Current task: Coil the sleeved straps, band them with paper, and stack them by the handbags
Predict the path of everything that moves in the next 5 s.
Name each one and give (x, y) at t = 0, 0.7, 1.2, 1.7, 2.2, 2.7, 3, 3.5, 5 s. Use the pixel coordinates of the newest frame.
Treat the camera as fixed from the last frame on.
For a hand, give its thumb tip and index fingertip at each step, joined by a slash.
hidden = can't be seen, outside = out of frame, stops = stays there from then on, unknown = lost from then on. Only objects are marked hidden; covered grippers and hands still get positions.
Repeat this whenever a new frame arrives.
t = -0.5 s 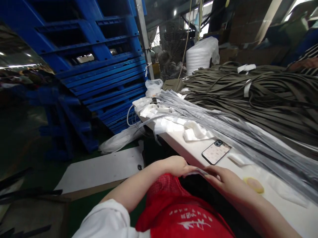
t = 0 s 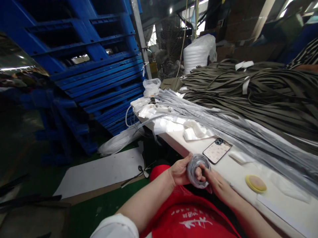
gray strap in clear plastic sleeve: (199, 171) (214, 204) (227, 205) (216, 210) (218, 209) (219, 207) (220, 207) (221, 208) (221, 220)
white paper strip: (285, 217) (285, 217) (285, 217) (294, 226) (278, 214) (292, 218) (291, 217) (293, 220) (236, 218)
left hand: (190, 150)/(201, 170) (214, 204)/(212, 189) (217, 199)/(223, 197) (220, 196)/(225, 202) (221, 194)/(226, 200) (223, 194)/(228, 199) (224, 193)/(228, 199) (225, 195)/(229, 201) (225, 205)/(226, 213)
right hand: (204, 168)/(198, 176) (215, 217)/(215, 210) (215, 210)/(220, 209) (263, 207)/(259, 205) (291, 221)/(287, 220) (309, 227)/(309, 227) (307, 226)/(304, 228) (308, 228)/(307, 228) (241, 214)/(236, 221)

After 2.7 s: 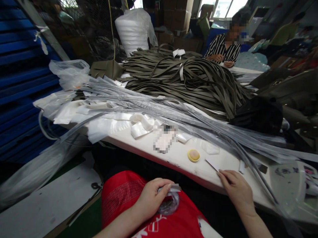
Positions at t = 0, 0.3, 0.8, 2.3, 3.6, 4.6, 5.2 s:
gray strap in clear plastic sleeve: (168, 200) (169, 200) (170, 201) (170, 214) (172, 208) (168, 208) (168, 201)
white paper strip: (215, 168) (214, 168) (215, 168) (179, 199) (181, 190) (173, 190) (166, 193)
white paper strip: hidden hidden hidden hidden (190, 186) (219, 151) (219, 151)
left hand: (171, 184)/(176, 186) (171, 184)/(176, 185) (172, 185)/(177, 187) (172, 196)/(175, 202) (172, 191)/(168, 203) (167, 191)/(164, 203) (166, 184)/(172, 184)
right hand: (221, 173)/(221, 172) (220, 172)/(219, 173) (220, 173)/(221, 172) (184, 197)/(183, 202) (189, 194)/(185, 186) (186, 193)/(182, 181) (178, 212)/(183, 219)

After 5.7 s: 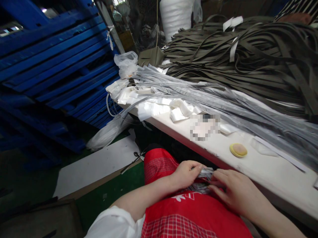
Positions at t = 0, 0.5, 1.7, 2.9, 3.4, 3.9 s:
gray strap in clear plastic sleeve: (203, 180) (208, 188) (211, 187) (222, 172) hidden hidden
white paper strip: (207, 172) (212, 174) (213, 175) (217, 169) hidden hidden
left hand: (203, 167)/(209, 170) (210, 177)/(210, 183) (211, 179)/(208, 168) (223, 167)/(219, 165) unknown
right hand: (210, 183)/(211, 184) (214, 162)/(212, 171) (211, 175)/(210, 175) outside outside outside

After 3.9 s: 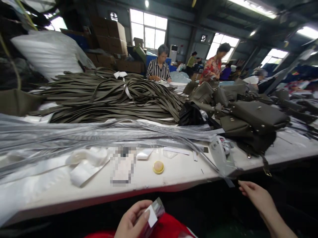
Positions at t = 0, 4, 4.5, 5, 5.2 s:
gray strap in clear plastic sleeve: hidden (155, 131) (138, 159) outside (65, 184)
right hand: (237, 180)/(238, 183) (173, 134)/(174, 134) unknown

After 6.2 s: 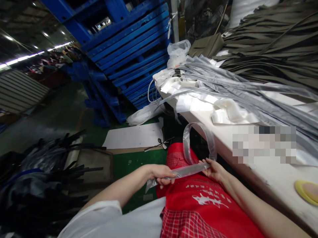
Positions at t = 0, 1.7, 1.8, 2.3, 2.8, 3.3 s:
gray strap in clear plastic sleeve: (193, 169) (214, 167) (214, 167) (214, 161) (204, 146) (220, 155)
left hand: (178, 176)/(173, 184) (221, 157)/(222, 172) (221, 160)/(221, 173) (216, 169)/(213, 179) (203, 126)/(209, 122) (223, 144)/(237, 167)

